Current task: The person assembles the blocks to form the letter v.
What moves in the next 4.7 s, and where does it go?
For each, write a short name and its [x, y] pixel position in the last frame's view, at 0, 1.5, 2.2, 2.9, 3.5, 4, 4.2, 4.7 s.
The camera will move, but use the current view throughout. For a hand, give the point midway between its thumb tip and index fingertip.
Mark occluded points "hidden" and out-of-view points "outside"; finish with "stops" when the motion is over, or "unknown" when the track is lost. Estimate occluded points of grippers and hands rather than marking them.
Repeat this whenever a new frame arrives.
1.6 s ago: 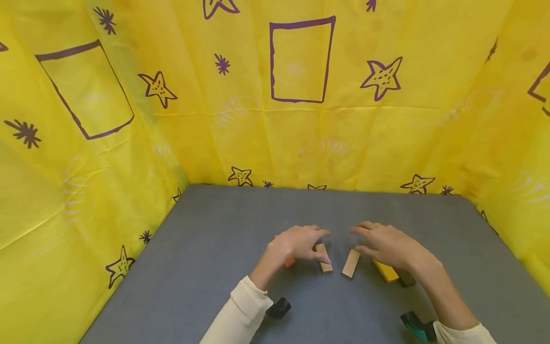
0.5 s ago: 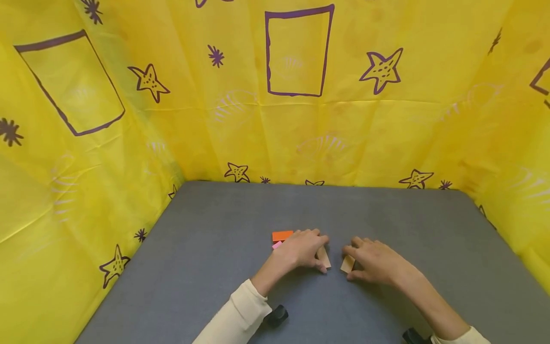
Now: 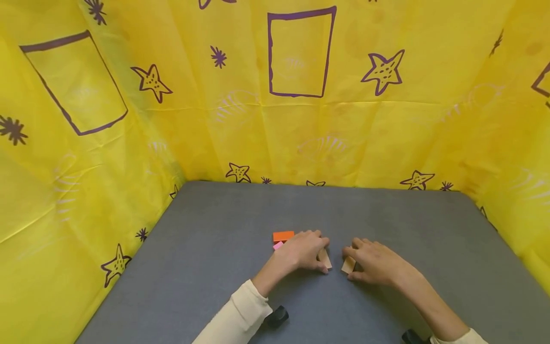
left hand: [325, 263] [328, 268] [330, 268] [329, 269] [330, 269] [330, 269] [333, 269] [330, 288]
right hand: [345, 272] [342, 277] [341, 275] [342, 277] [341, 276] [339, 275] [338, 270] [350, 258]

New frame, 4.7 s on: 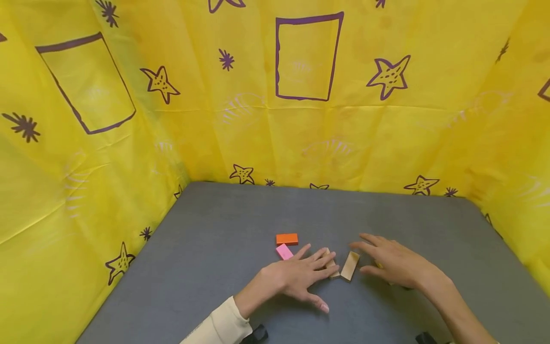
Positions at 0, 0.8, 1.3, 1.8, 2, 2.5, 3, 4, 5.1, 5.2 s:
yellow block: hidden [388, 270] [388, 270] [387, 270] [387, 271] [387, 272] [388, 272] [381, 261] [364, 244] [363, 244]
right hand: [353, 261] [369, 263] [381, 269] [384, 273] [383, 275] [382, 278] [381, 279] [374, 269] [360, 252] [358, 250]

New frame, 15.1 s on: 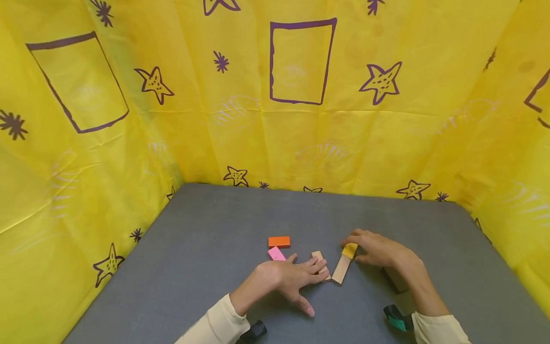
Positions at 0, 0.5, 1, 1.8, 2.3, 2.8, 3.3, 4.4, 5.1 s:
dark brown block: [395, 280] [395, 280] [395, 280] [395, 280] [395, 280] [395, 280] [395, 278] [390, 272] [386, 265]
right hand: [347, 257] [347, 257] [347, 257] [347, 259] [367, 258] [391, 274] [386, 272] [392, 276] [388, 269]

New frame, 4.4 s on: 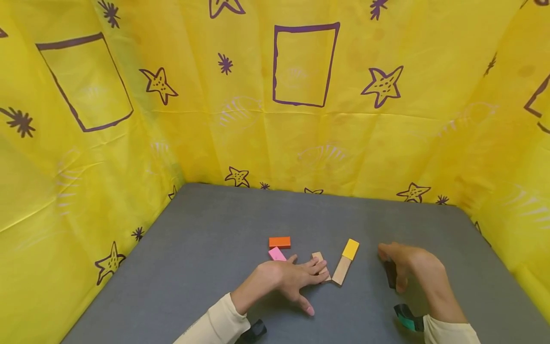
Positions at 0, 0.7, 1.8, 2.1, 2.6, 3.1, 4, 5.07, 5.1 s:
dark brown block: [390, 273] [387, 267] [364, 234] [360, 230] [359, 232] stops
right hand: [392, 278] [389, 270] [358, 239] [354, 235] [352, 236] [351, 236] [353, 239] stops

